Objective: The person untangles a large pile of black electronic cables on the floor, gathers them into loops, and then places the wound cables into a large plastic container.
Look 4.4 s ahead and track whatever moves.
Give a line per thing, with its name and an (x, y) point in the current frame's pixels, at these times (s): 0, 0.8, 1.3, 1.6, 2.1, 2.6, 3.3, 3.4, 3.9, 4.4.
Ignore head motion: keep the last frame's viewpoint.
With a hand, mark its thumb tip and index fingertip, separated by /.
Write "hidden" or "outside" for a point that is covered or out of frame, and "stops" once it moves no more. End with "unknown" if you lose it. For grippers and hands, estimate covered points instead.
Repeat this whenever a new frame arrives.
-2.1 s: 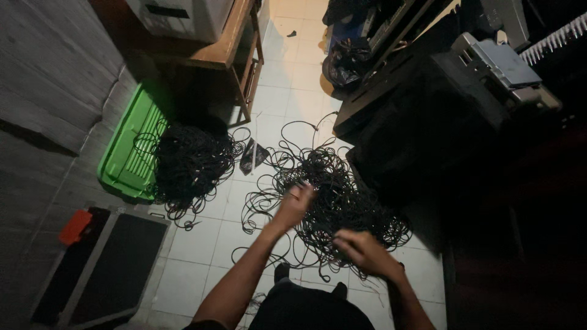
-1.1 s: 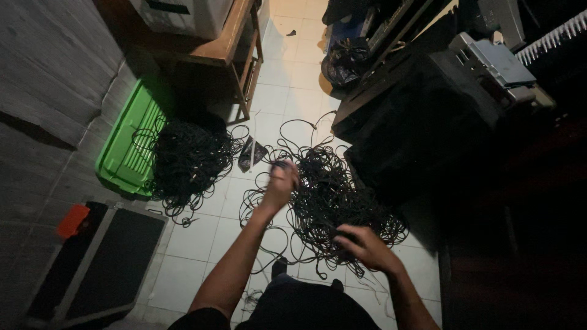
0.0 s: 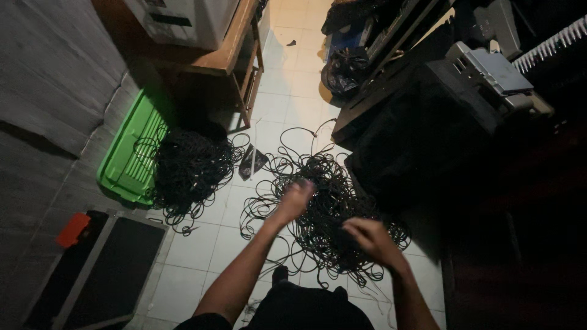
coiled black cable: (302, 187) (263, 154) (328, 223) (297, 174) (325, 183) (293, 164) (337, 205) (331, 192) (271, 142) (324, 180)
left hand: (308, 181)/(312, 198) (272, 143)/(276, 147) (340, 214)/(338, 228) (295, 146)/(301, 159) (335, 179)/(333, 194) (285, 136)/(294, 150) (344, 201)/(342, 208) (339, 191)/(340, 197) (271, 127)/(277, 134) (336, 185)/(330, 193)
right hand: (349, 227)/(343, 226) (336, 231)/(336, 224) (363, 185)/(359, 186) (344, 205)/(344, 201) (363, 183)/(359, 180) (341, 202)/(341, 199) (364, 178)/(361, 179) (357, 181)/(353, 183) (337, 219)/(338, 218) (359, 184)/(357, 182)

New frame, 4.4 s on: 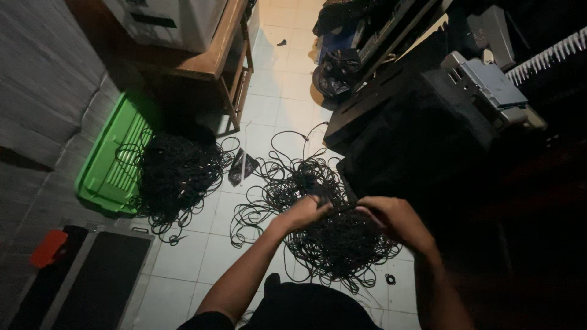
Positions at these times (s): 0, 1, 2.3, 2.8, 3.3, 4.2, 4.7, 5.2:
coiled black cable: (321, 203) (279, 154) (288, 173) (317, 213) (266, 163) (321, 219) (276, 170) (318, 215)
left hand: (333, 206)/(326, 213) (306, 159)/(302, 152) (309, 179)/(304, 182) (319, 214)/(323, 219) (277, 154)/(275, 157) (330, 221)/(331, 222) (286, 162)/(289, 164) (333, 215)/(313, 229)
right hand: (359, 211)/(356, 207) (345, 238)/(341, 232) (361, 220)/(355, 213) (349, 206)/(343, 209) (334, 238)/(333, 244) (351, 211)/(343, 217) (328, 243)/(328, 234) (349, 216)/(348, 214)

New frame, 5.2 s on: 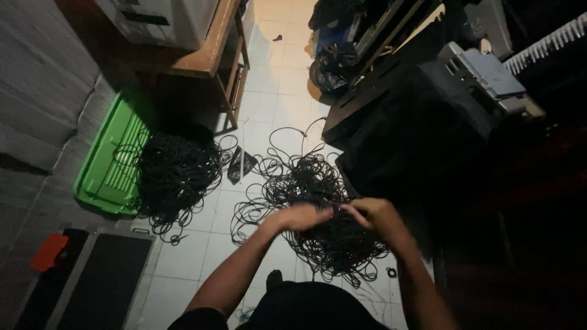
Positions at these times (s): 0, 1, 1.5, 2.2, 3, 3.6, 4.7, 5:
coiled black cable: (316, 213) (249, 164) (256, 164) (295, 199) (323, 240) (287, 176) (298, 202) (269, 174)
left hand: (332, 212)/(312, 227) (231, 143)/(242, 148) (248, 144)/(259, 154) (293, 190)/(298, 195) (338, 229)/(338, 244) (290, 167)/(294, 167) (297, 197)/(306, 200) (265, 164)/(273, 164)
right hand: (347, 213)/(346, 211) (348, 237)/(356, 254) (339, 244)/(349, 253) (339, 214)/(336, 214) (366, 210)/(361, 209) (338, 223)/(335, 226) (341, 216)/(339, 215) (332, 231)/(330, 227)

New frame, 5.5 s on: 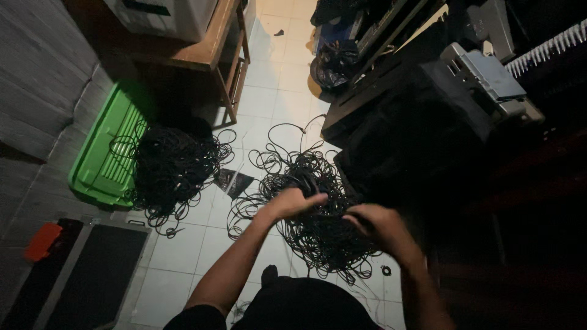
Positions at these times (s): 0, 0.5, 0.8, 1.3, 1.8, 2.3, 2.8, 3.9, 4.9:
coiled black cable: (301, 186) (315, 220) (264, 171) (287, 170) (323, 227) (253, 162) (324, 242) (282, 190) (259, 191)
left hand: (323, 199)/(313, 201) (311, 221)/(324, 226) (254, 159)/(268, 160) (306, 172)/(304, 178) (324, 230)/(334, 231) (267, 153)/(266, 148) (343, 239)/(341, 243) (308, 204)/(301, 197) (249, 183)/(263, 182)
right hand: (348, 222)/(346, 214) (345, 208)/(343, 216) (330, 232)/(329, 230) (366, 208)/(367, 199) (351, 204)/(348, 204) (346, 234)/(348, 238) (363, 208)/(363, 203) (346, 233)/(343, 225) (334, 244)/(331, 245)

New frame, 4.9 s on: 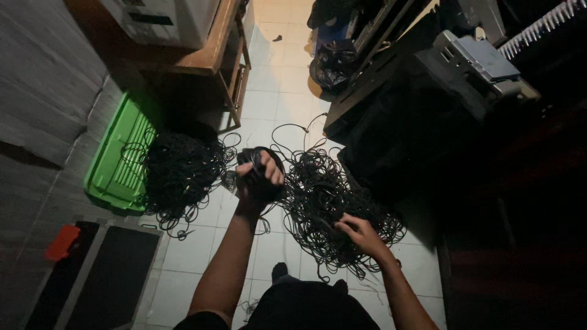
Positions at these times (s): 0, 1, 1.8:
coiled black cable: (260, 175) (328, 218) (265, 149)
left hand: (250, 165)/(263, 164) (327, 215)/(335, 224) (282, 141)/(284, 143)
right hand: (337, 225)/(334, 226) (349, 193)/(348, 198) (360, 216)/(367, 223)

